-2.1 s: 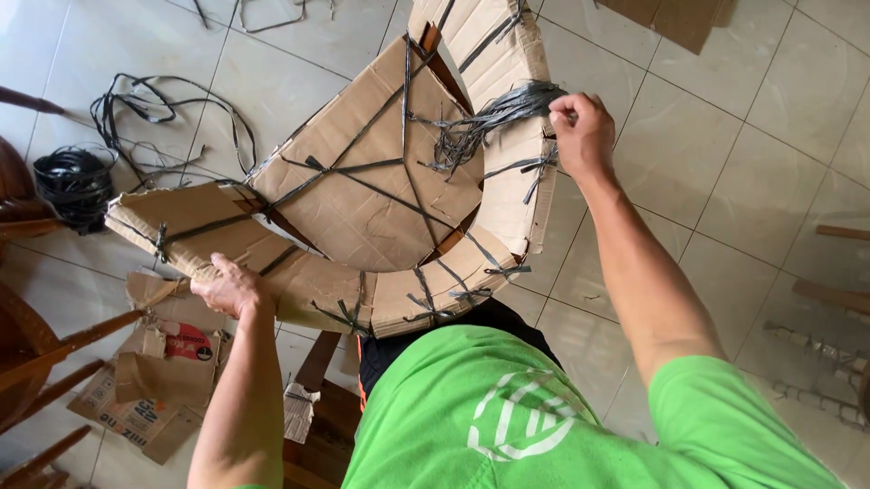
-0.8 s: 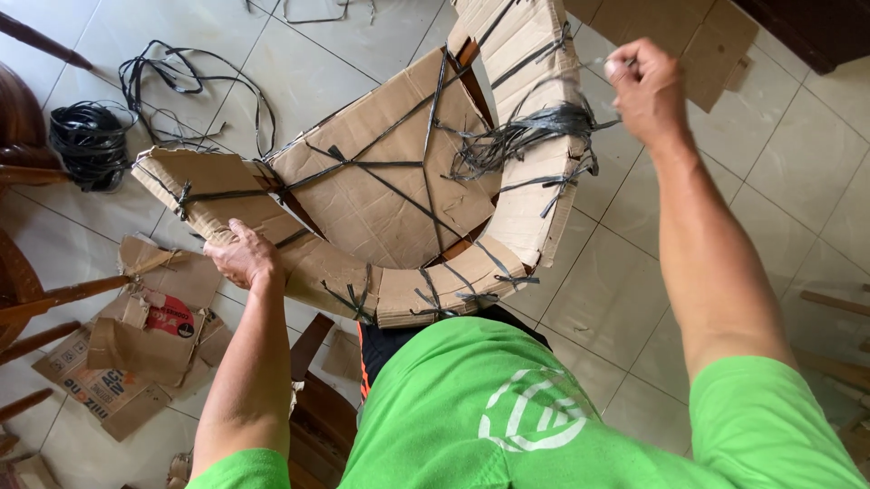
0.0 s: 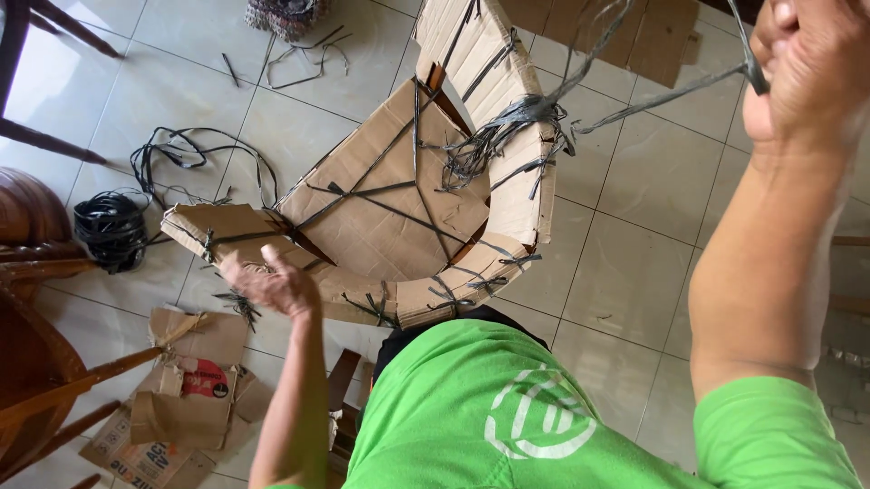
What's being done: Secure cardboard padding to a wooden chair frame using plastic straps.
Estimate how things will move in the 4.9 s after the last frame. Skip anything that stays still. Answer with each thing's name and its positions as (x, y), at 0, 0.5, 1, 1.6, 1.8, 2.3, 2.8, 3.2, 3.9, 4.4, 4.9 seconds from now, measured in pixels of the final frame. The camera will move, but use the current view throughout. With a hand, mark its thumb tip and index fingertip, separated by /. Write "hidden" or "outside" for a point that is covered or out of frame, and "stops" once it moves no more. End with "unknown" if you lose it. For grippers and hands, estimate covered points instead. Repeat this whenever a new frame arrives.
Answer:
dark gray plastic strap: (666, 95) (660, 157) (602, 227) (494, 263) (448, 265) (396, 294) (427, 280) (416, 269) (400, 267) (358, 278) (377, 324)
left hand: (266, 248)/(237, 251) (476, 198)/(521, 214) (453, 221)/(455, 212) (432, 258)/(448, 242) (380, 295)/(394, 286) (316, 335)/(341, 328) (424, 314)/(424, 312) (391, 314)/(409, 323) (343, 340)/(356, 338) (243, 432)/(259, 424) (354, 331)/(364, 339)
right hand: outside/(794, 5) (745, 76)/(758, 55) (666, 189)/(662, 190) (517, 261)/(514, 272) (480, 249)/(486, 262) (427, 269)/(432, 270) (429, 254)/(434, 259) (431, 224)/(443, 233) (434, 203)/(459, 216) (437, 205)/(452, 211) (395, 314)/(389, 325)

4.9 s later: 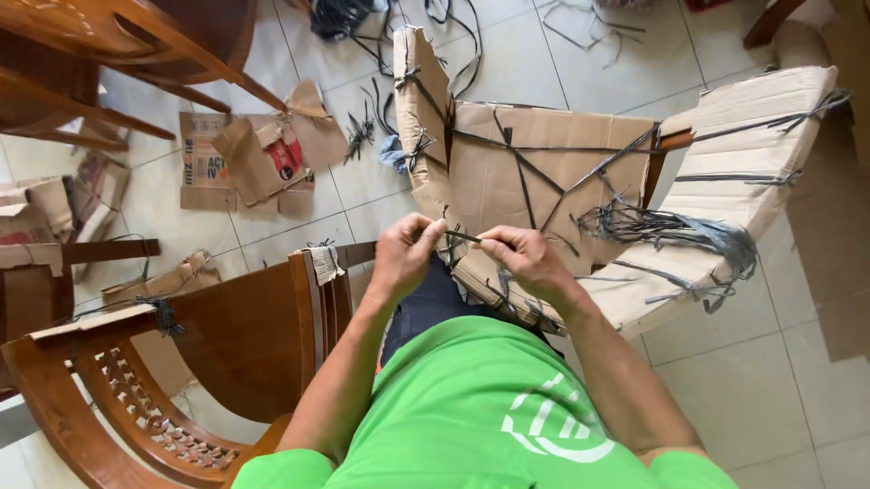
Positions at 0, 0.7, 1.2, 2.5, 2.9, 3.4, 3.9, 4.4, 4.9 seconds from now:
dark gray plastic strap: (465, 238) (522, 163) (445, 168) (461, 113) (458, 112) (444, 115) (450, 117) (440, 121) (442, 115)
left hand: (446, 224)/(444, 236) (358, 184)/(360, 190) (429, 186)/(433, 190) (408, 95)/(412, 109) (448, 129)/(461, 113) (439, 112)/(441, 114) (439, 120)/(442, 128) (437, 114)/(438, 125) (443, 120)/(442, 134)
right hand: (486, 247)/(472, 248) (535, 169)/(534, 167) (482, 159)/(479, 163) (521, 122)/(521, 139) (467, 125)/(466, 126) (454, 110)/(455, 126) (485, 95)/(485, 114) (455, 121)/(447, 117) (453, 134)/(458, 140)

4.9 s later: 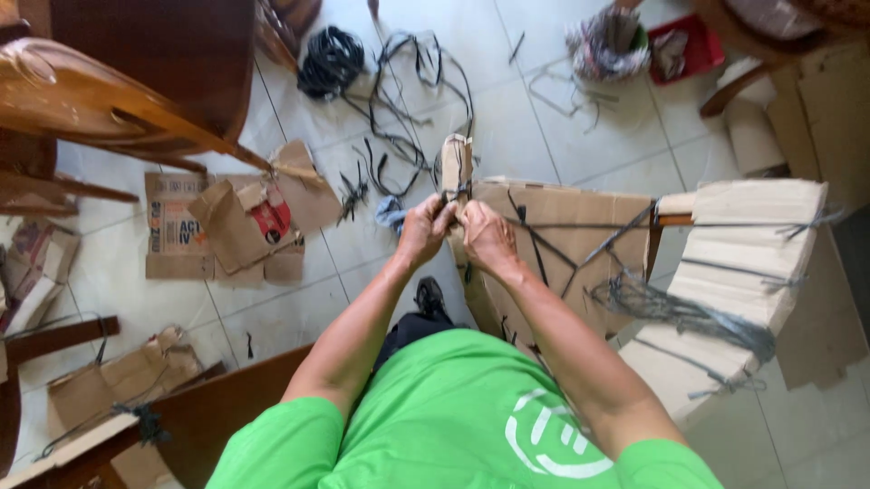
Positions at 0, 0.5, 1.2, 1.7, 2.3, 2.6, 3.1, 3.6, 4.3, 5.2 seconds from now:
dark gray plastic strap: (455, 200) (454, 220) (457, 232) (460, 233) (461, 246) (463, 248) (464, 255) (463, 259) (463, 255) (461, 237)
left hand: (458, 207)/(455, 220) (457, 228)/(456, 241) (463, 236)/(457, 245) (458, 231)/(458, 242) (457, 236)/(450, 233) (463, 246)/(465, 260) (458, 250)/(464, 262) (458, 255)/(460, 260) (461, 263)/(460, 267) (454, 245)/(445, 250)
right hand: (464, 217)/(467, 223) (460, 237)/(462, 238) (462, 253)/(462, 247) (466, 250)/(465, 246) (470, 258)/(471, 261) (467, 255)/(466, 261) (466, 253)/(465, 257) (466, 255)/(468, 259) (467, 251)/(470, 256) (473, 236)/(475, 237)

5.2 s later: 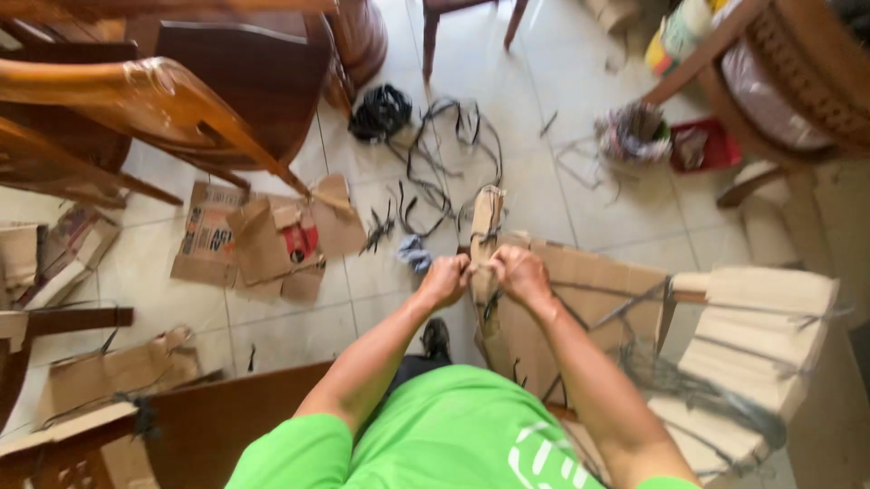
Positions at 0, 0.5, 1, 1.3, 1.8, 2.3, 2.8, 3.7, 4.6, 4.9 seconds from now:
dark gray plastic strap: (481, 265) (485, 248) (481, 244) (481, 245) (478, 249) (462, 243) stops
left hand: (473, 272)/(463, 276) (469, 242)/(469, 245) (475, 237)/(474, 243) (479, 256)/(479, 250) (476, 251)/(474, 252) (471, 248)/(470, 248) (465, 242)/(457, 235) (463, 255)/(456, 222) (471, 252)/(465, 246) (467, 252)/(460, 253)
right hand: (493, 265)/(495, 266) (514, 255)/(514, 256) (493, 245)/(494, 248) (481, 237)/(481, 243) (507, 236)/(500, 223) (475, 243)/(476, 250) (468, 250)/(473, 239) (473, 252)/(471, 251) stops

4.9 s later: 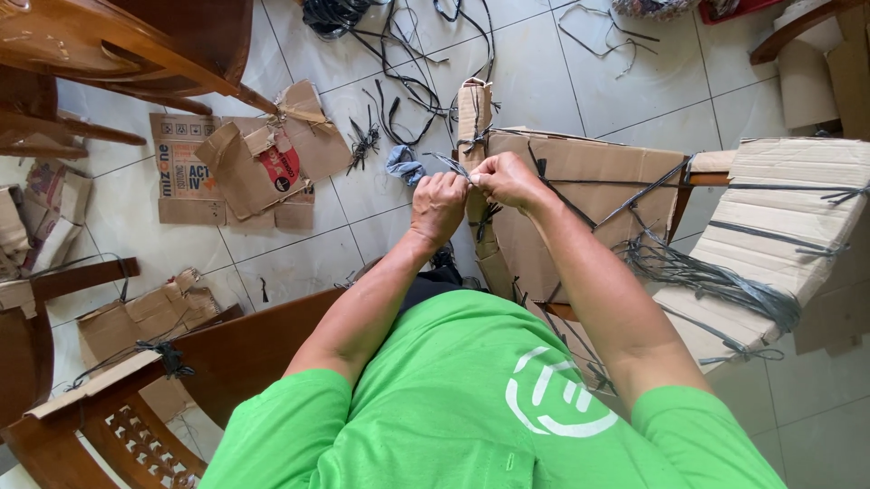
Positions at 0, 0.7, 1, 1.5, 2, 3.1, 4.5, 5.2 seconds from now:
dark gray plastic strap: (465, 175) (478, 174) (540, 169) (544, 288) stops
dark gray plastic strap: hidden hidden hidden hidden hidden outside (610, 313) (589, 315)
left hand: (468, 184)/(461, 186) (459, 201)/(455, 204) (489, 189)/(476, 190) (478, 207)/(456, 186) (481, 205)/(464, 190) (594, 309)/(596, 292) (597, 315)/(596, 329) (525, 272)/(537, 289)
right hand: (476, 180)/(474, 182) (486, 167)/(489, 175) (517, 163)/(516, 167) (600, 257)/(596, 252) (783, 312)/(782, 310) outside (668, 330)/(613, 326) (631, 334)/(614, 349)

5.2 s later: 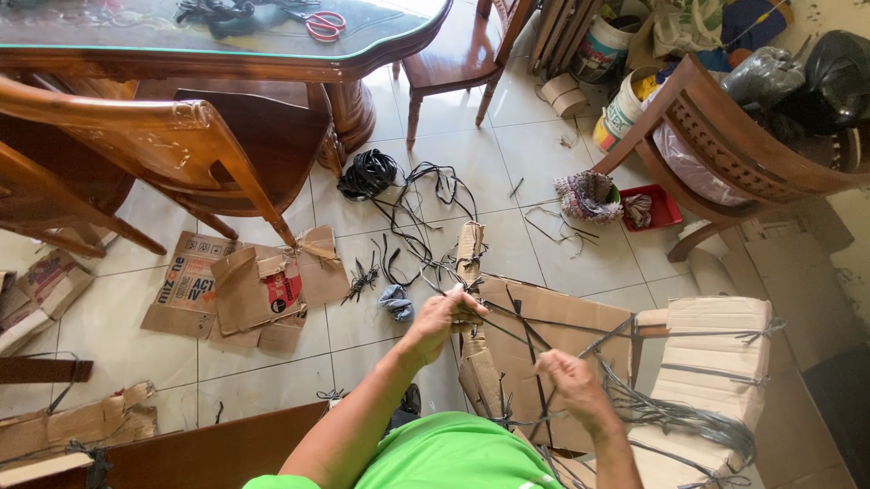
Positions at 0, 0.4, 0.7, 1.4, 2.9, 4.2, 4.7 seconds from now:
dark gray plastic strap: (514, 336) (541, 338) (560, 349) (566, 346) (491, 364) (483, 349) (486, 319)
left hand: (463, 292)/(472, 307) (469, 312)/(462, 329) (467, 323)/(461, 334) (450, 310)/(446, 335) (455, 355)/(449, 360) (472, 333)/(474, 337) (410, 323)/(420, 329)
right hand: (548, 356)/(537, 375) (616, 352)/(604, 365) (656, 365)/(645, 373) (686, 362)/(675, 371) (530, 379)/(525, 375) (487, 343)/(483, 348) (539, 320)/(536, 328)

